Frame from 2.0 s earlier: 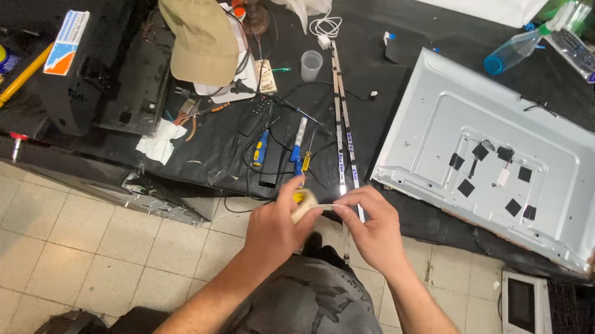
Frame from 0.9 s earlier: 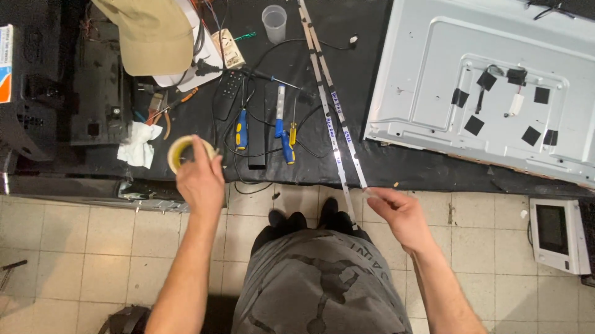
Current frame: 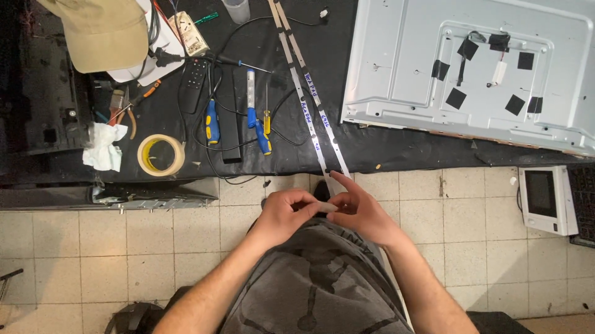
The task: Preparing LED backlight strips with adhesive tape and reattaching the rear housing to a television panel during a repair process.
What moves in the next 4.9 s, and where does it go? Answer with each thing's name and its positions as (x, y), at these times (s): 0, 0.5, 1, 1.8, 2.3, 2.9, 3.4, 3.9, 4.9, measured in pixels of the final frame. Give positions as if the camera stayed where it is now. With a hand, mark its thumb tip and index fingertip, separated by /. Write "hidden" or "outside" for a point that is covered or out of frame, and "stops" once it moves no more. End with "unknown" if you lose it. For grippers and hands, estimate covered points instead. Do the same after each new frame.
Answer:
small piece of masking tape: (325, 207) (282, 162) (279, 164) (282, 157) (281, 157) (264, 117) (255, 102) (264, 86) (231, 150)
white LED backlight strip: (314, 95) (312, 90) (306, 98) (300, 98) (299, 99) (307, 97) (297, 98) (292, 102) (285, 146)
white LED backlight strip: (307, 113) (307, 113) (307, 113) (307, 113) (307, 113) (307, 113) (282, 108) (288, 109) (277, 144)
left hand: (319, 201)/(321, 204) (287, 183)/(277, 170) (281, 182)/(273, 171) (282, 174)/(276, 164) (281, 173)/(275, 163) (305, 152)/(268, 125) (290, 135)/(255, 104) (291, 128)/(266, 95) (269, 190)/(230, 161)
right hand: (326, 221)/(335, 174) (338, 160)/(342, 153) (335, 176)/(338, 167) (331, 186)/(336, 177) (327, 190)/(331, 179) (338, 185)/(335, 179) (313, 191)/(313, 186) (302, 196)/(298, 189) (294, 93)/(277, 96)

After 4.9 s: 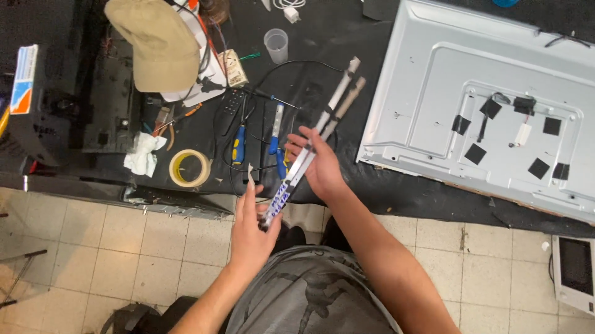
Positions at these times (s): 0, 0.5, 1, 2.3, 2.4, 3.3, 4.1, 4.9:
small piece of masking tape: (250, 173) (232, 184) (228, 183) (230, 189) (229, 190) (232, 192) (237, 195) (297, 198)
white LED backlight strip: (299, 176) (296, 182) (302, 185) (308, 193) (308, 193) (307, 193) (307, 195) (303, 200)
white LED backlight strip: (293, 173) (290, 179) (299, 182) (306, 191) (305, 192) (305, 191) (306, 193) (303, 198)
left hand: (279, 215)/(247, 183) (273, 229)/(233, 191) (268, 226)/(228, 185) (276, 235)/(229, 193) (276, 236)/(229, 195) (276, 236)/(232, 197) (279, 235)/(237, 197) (292, 194)/(286, 193)
right hand: (315, 129)/(300, 129) (332, 133)/(308, 135) (348, 134)/(324, 130) (363, 138)/(332, 141) (363, 138)/(332, 141) (356, 137)/(336, 140) (358, 138)/(342, 139) (352, 140)/(333, 142)

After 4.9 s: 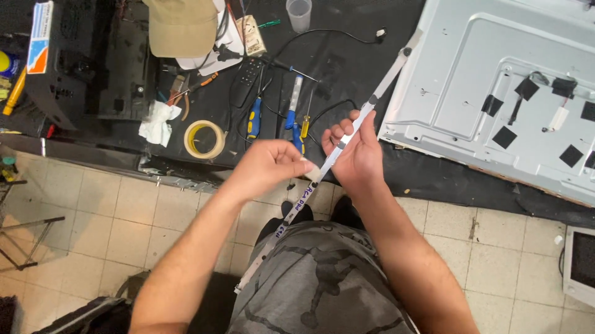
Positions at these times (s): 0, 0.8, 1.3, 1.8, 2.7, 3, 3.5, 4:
masking tape roll: (204, 139) (204, 139) (204, 139) (204, 139) (204, 139) (204, 139) (199, 138) (256, 172)
white LED backlight strip: (319, 176) (327, 165) (325, 165) (323, 166) (330, 159) (327, 161) (327, 164) (312, 167)
white LED backlight strip: (318, 175) (327, 164) (324, 164) (322, 165) (330, 157) (326, 159) (326, 163) (311, 166)
left hand: (309, 169)/(303, 167) (322, 174)/(305, 147) (322, 172)/(321, 169) (318, 167)/(323, 169) (318, 174)/(319, 156) (329, 174)/(325, 156) (226, 149)/(204, 127) (280, 177)/(275, 166)
right hand: (374, 115)/(354, 117) (378, 119)/(357, 121) (373, 118)/(349, 121) (373, 117)/(350, 120) (378, 124)/(357, 123) (378, 122)/(358, 124) (384, 116)/(365, 119) (361, 106)/(340, 120)

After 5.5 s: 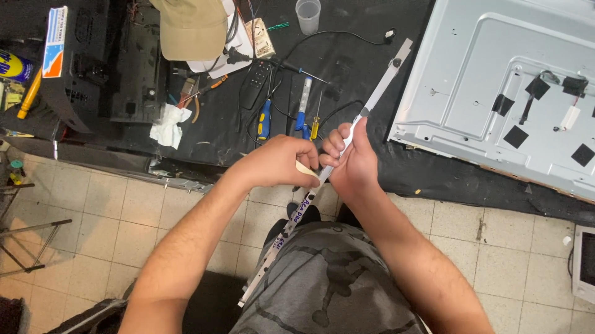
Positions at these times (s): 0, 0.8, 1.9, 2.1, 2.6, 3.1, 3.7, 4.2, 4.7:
masking tape roll: (305, 170) (325, 189) (335, 164) (342, 174) (326, 150) (331, 154) (328, 160) (318, 157) (325, 182)
white LED backlight strip: (324, 176) (324, 175) (334, 141) (339, 140) (350, 143) (342, 157) (337, 156) (331, 154) (323, 158)
white LED backlight strip: (323, 175) (323, 174) (333, 140) (338, 140) (348, 143) (341, 156) (336, 156) (329, 153) (322, 158)
left hand: (317, 188)/(314, 170) (314, 164)/(329, 160) (328, 170)/(333, 183) (330, 177)/(336, 191) (322, 161)/(322, 134) (321, 141)/(317, 130) (330, 163)/(329, 184) (319, 163)/(321, 178) (316, 165)/(318, 180)
right hand: (368, 120)/(345, 136) (385, 125)/(360, 136) (426, 106)/(391, 119) (430, 109)/(396, 120) (432, 112)/(398, 122) (426, 116)/(395, 126) (412, 111)/(384, 121) (322, 170)/(325, 146) (315, 183)/(312, 178)

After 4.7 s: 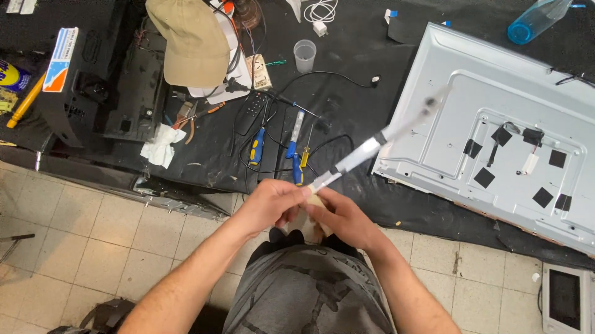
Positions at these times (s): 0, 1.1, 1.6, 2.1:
masking tape roll: (315, 209) (322, 221) (327, 229) (320, 237)
white LED backlight strip: (313, 186) (280, 165) (287, 172) (257, 171)
white LED backlight strip: (312, 186) (278, 164) (286, 171) (256, 171)
left hand: (307, 193)/(307, 206) (276, 174)/(283, 172) (283, 177)/(289, 191) (260, 173)/(257, 168)
right hand: (305, 209)/(302, 204) (331, 211)/(323, 217) (352, 220)/(336, 217) (341, 232)/(339, 238)

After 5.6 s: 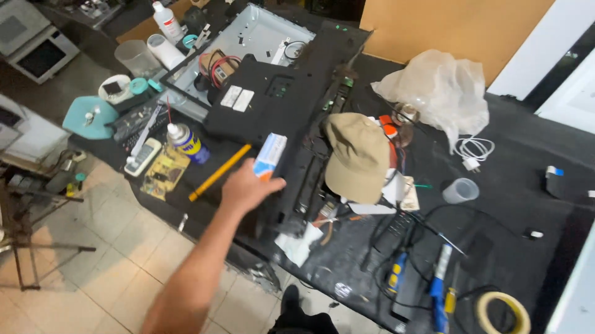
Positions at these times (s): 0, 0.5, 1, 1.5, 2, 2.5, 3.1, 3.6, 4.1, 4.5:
black plastic TV rear housing: (274, 111) (334, 126) outside outside outside outside outside outside outside outside
left hand: (285, 184)/(259, 169) (283, 183)/(251, 159) (394, 231)/(415, 196) (515, 305)/outside outside outside outside outside outside outside

